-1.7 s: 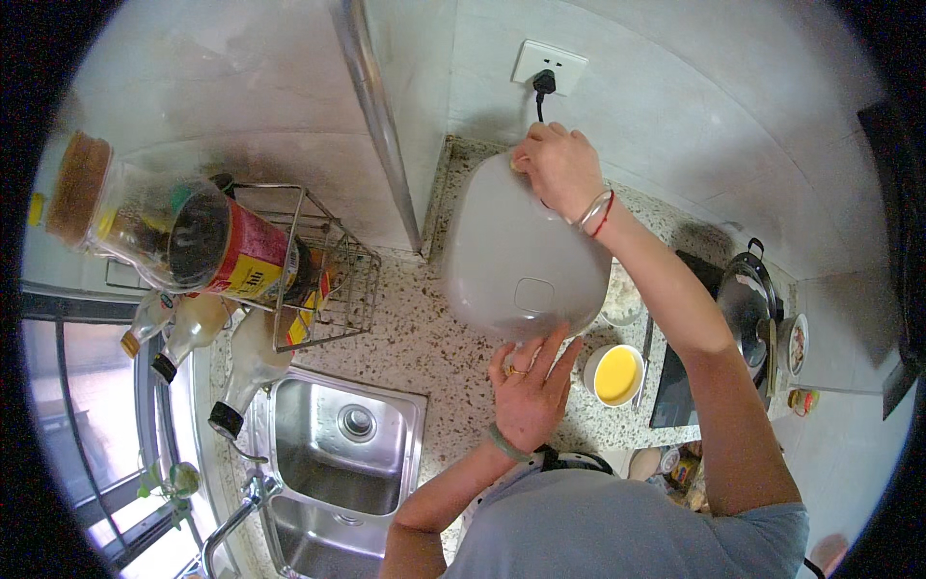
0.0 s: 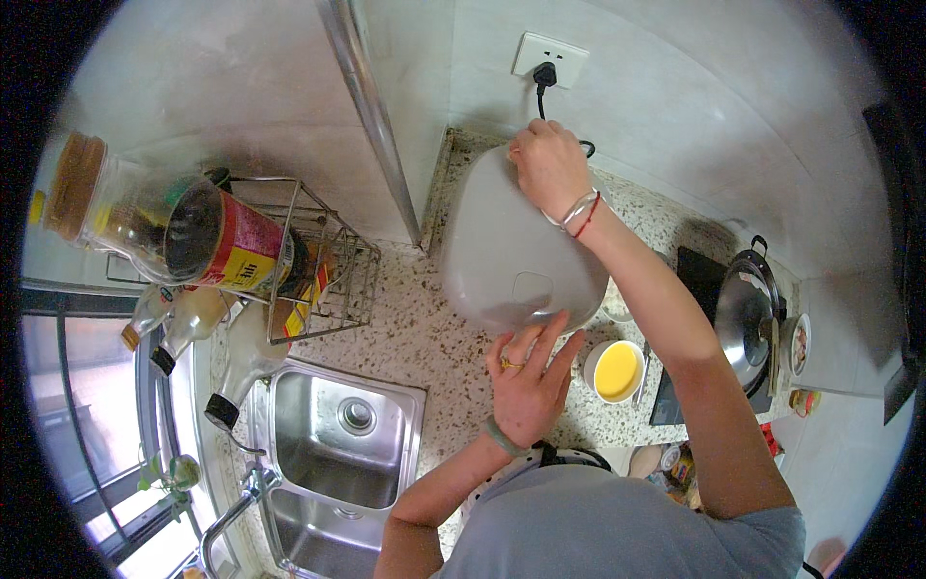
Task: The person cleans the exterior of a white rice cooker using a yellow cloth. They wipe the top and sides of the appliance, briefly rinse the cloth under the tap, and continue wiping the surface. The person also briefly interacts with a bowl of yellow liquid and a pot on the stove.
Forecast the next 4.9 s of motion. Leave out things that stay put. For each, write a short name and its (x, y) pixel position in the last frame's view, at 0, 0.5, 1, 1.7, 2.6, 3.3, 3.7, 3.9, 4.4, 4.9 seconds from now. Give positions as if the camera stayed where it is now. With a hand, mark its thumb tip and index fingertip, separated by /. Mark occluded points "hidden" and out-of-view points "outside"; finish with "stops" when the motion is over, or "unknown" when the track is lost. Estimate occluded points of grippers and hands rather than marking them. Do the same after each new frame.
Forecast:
pale yellow cloth: hidden (548, 272) (594, 178) (611, 265) (573, 295) (563, 288) (504, 314) (515, 310) (543, 301) (537, 302)
left hand: (561, 366)/(576, 338) (560, 375)/(578, 348) (565, 367)/(585, 339) (561, 377)/(584, 356) (568, 380)/(584, 360) (555, 396)/(569, 373) (536, 397)/(540, 383) (511, 396)/(511, 385) (550, 391)/(552, 365) (547, 390)/(550, 365)
right hand: (518, 156)/(521, 156) (554, 262)/(551, 256) (597, 182)/(598, 179) (613, 265)/(613, 261) (585, 293)/(587, 289) (575, 298)/(575, 291) (515, 324)/(510, 318) (464, 334)/(458, 329) (548, 310)/(552, 300) (544, 305)/(545, 298)

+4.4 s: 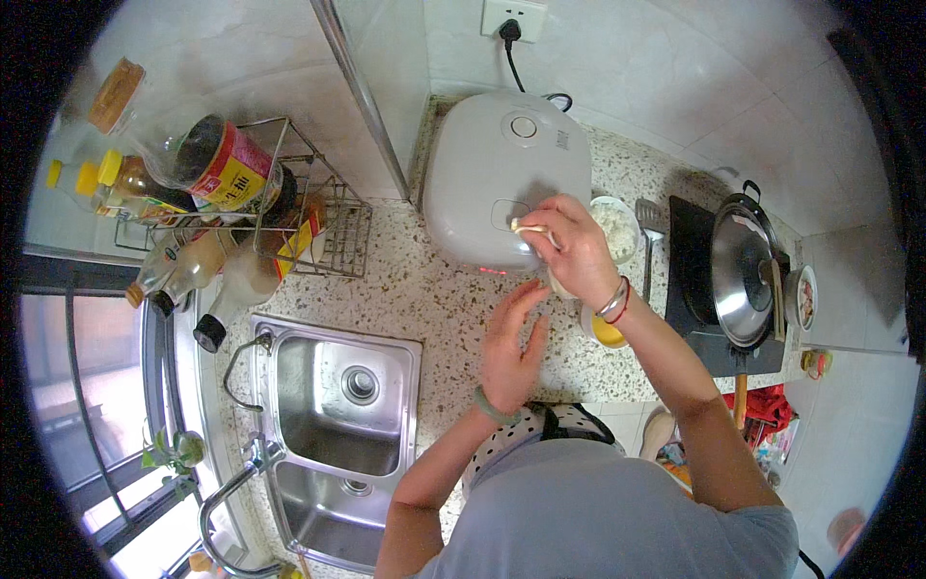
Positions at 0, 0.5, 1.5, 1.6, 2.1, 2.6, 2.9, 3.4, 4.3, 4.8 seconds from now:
pale yellow cloth: (527, 227) (522, 230) (541, 207) (530, 199) (521, 201) (506, 206) (533, 210) (525, 183) (544, 199) (545, 200)
left hand: (542, 322)/(542, 294) (539, 322)/(539, 294) (541, 305)/(545, 275) (544, 303)/(548, 272) (540, 296)/(543, 265) stops
right hand: (533, 236)/(535, 226) (529, 234)/(529, 225) (552, 209)/(553, 202) (537, 203)/(538, 195) (530, 207)/(529, 198) (521, 210)/(518, 201) (539, 214)/(539, 207) (534, 191)/(533, 183) (553, 221)/(529, 206) (556, 222)/(531, 207)

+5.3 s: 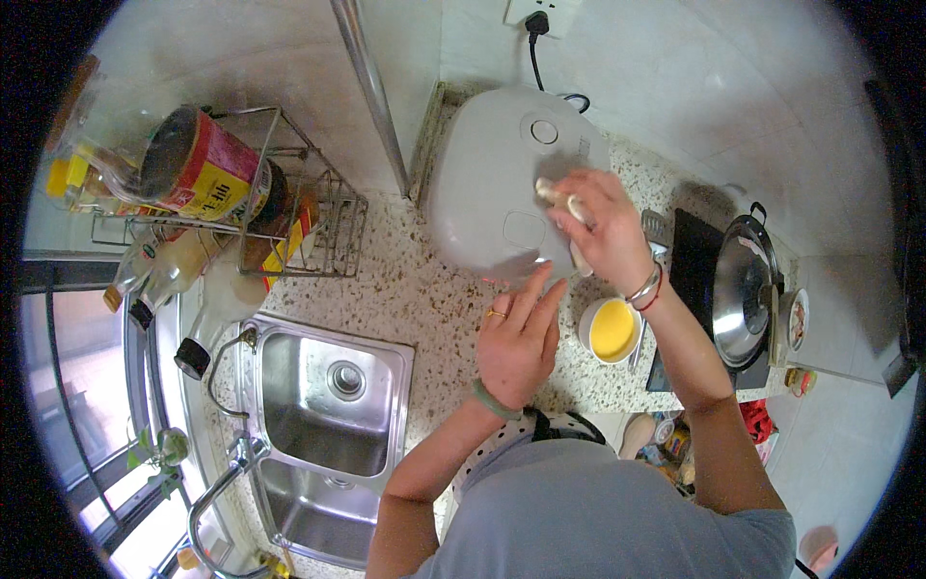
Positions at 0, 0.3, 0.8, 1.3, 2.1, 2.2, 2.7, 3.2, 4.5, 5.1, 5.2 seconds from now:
pale yellow cloth: (564, 206) (525, 159) (508, 164) (486, 183) (558, 346) (559, 351) (564, 341) (530, 362) (457, 208) (449, 215) (437, 188)
left hand: (549, 315)/(558, 287) (553, 316)/(562, 286) (542, 315)/(555, 287) (529, 321)/(539, 294) (538, 334)/(529, 302) (540, 340)/(532, 309) (539, 351)/(528, 321) (518, 343)/(519, 338) (468, 242)/(462, 206) (459, 250)/(461, 214) (452, 224)/(453, 188)
right hand: (566, 206)/(569, 193) (541, 168)/(538, 161) (528, 172)/(520, 168) (506, 194)/(493, 188) (578, 299)/(558, 292) (579, 305)/(559, 299) (581, 312)/(569, 315) (553, 328)/(550, 313) (518, 291)/(515, 247) (526, 300)/(523, 261) (525, 300)/(523, 260)

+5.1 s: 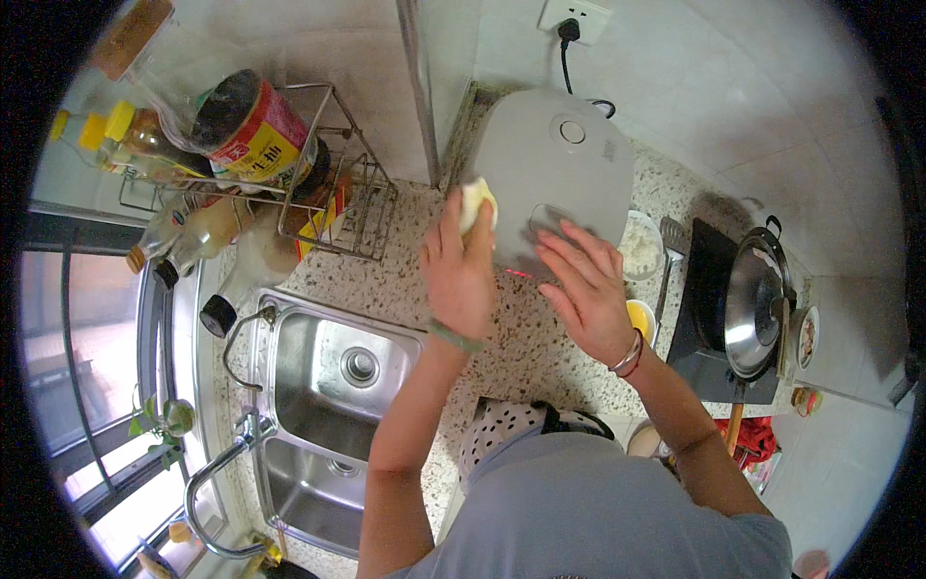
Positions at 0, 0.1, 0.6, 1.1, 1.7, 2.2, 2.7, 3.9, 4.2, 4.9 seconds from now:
pale yellow cloth: (476, 206) (465, 179) (543, 277) (573, 315) (522, 167) (520, 94) (516, 272) (613, 141) (594, 231) (453, 314)
left hand: (483, 240)/(488, 204) (478, 214)/(481, 180) (540, 308)/(551, 282) (555, 300)/(555, 278) (585, 311)/(582, 269) (560, 306)/(556, 267) (490, 264)/(462, 223) (511, 273)/(493, 229) (528, 309)/(521, 268) (496, 330)/(498, 307)
right hand: (546, 290)/(545, 252) (546, 290)/(545, 251) (581, 293)/(582, 260) (608, 295)/(603, 292) (539, 199)/(527, 171) (526, 108)/(519, 97) (542, 271)/(523, 263) (622, 169)/(612, 138) (591, 282)/(592, 242) (633, 339)/(632, 329)

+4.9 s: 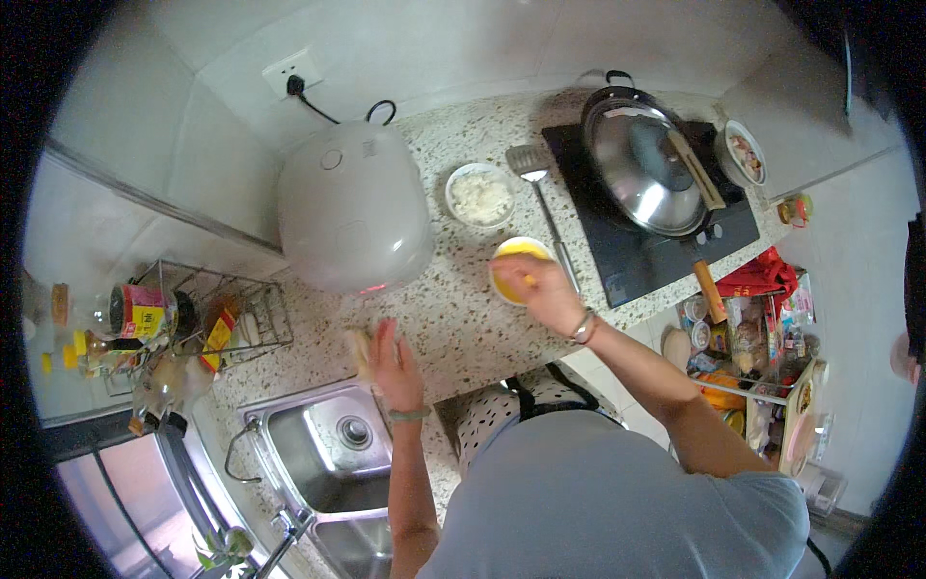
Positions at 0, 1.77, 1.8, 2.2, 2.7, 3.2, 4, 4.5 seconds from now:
pale yellow cloth: (360, 350) (430, 472) (427, 472) (433, 480) (428, 489) stops
steel wok lid with glass center: (648, 166) (407, 408) (403, 406) (385, 376) stops
white bowl of yellow liquid: (521, 269) (521, 269) (521, 269) (521, 269) (521, 269) (515, 262) (562, 227) (647, 155)
left hand: (403, 343)/(392, 323) (455, 494)/(442, 478) (454, 494)/(442, 478) (449, 493)/(437, 484) (460, 440)/(453, 422) (496, 284)/(472, 268) (543, 252)/(519, 232) (622, 164)/(607, 143)
right hand: (506, 278)/(500, 270) (450, 430)/(425, 387) (441, 428)/(416, 389) (412, 411)/(390, 375) (436, 371)/(428, 354) (543, 257)/(543, 263) (599, 222)/(594, 235) (669, 158)/(664, 169)

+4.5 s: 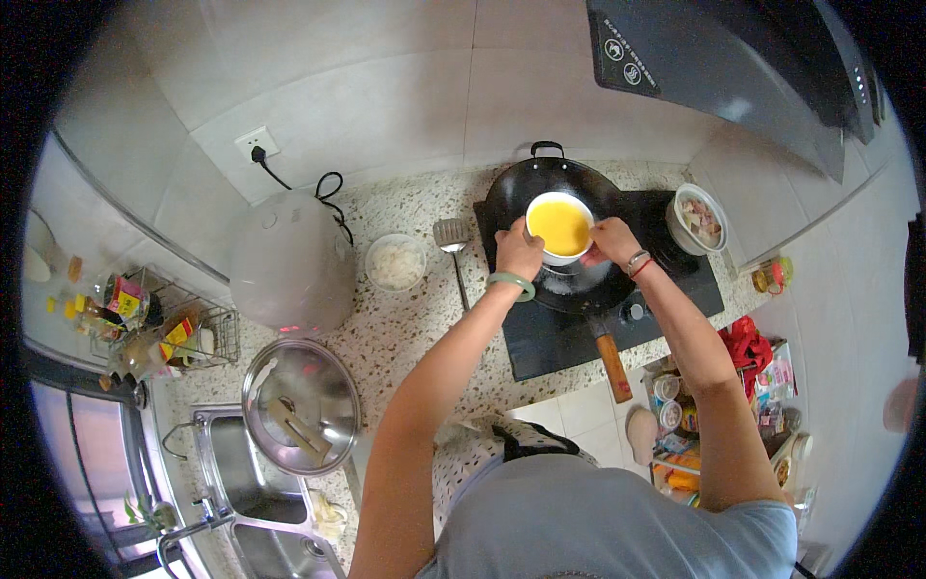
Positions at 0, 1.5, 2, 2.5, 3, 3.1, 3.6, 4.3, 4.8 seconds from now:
steel wok lid with glass center: (301, 405) (301, 405) (306, 419) (376, 385) (565, 233) (557, 231) stops
left hand: (530, 238)/(519, 217) (322, 434)/(299, 421) (309, 442)/(313, 431) (403, 447)/(403, 420) (594, 254)/(599, 252) (592, 246)/(596, 245) (584, 248)/(588, 245) (623, 329)/(630, 332) (658, 390)/(661, 379)
right hand: (585, 229)/(580, 242) (331, 391)/(336, 401) (313, 431)/(328, 441) (419, 419)/(420, 431) (613, 245)/(597, 260) (610, 237)/(597, 252) (601, 238)/(592, 256) (661, 294)/(649, 304) (653, 299)/(658, 305)

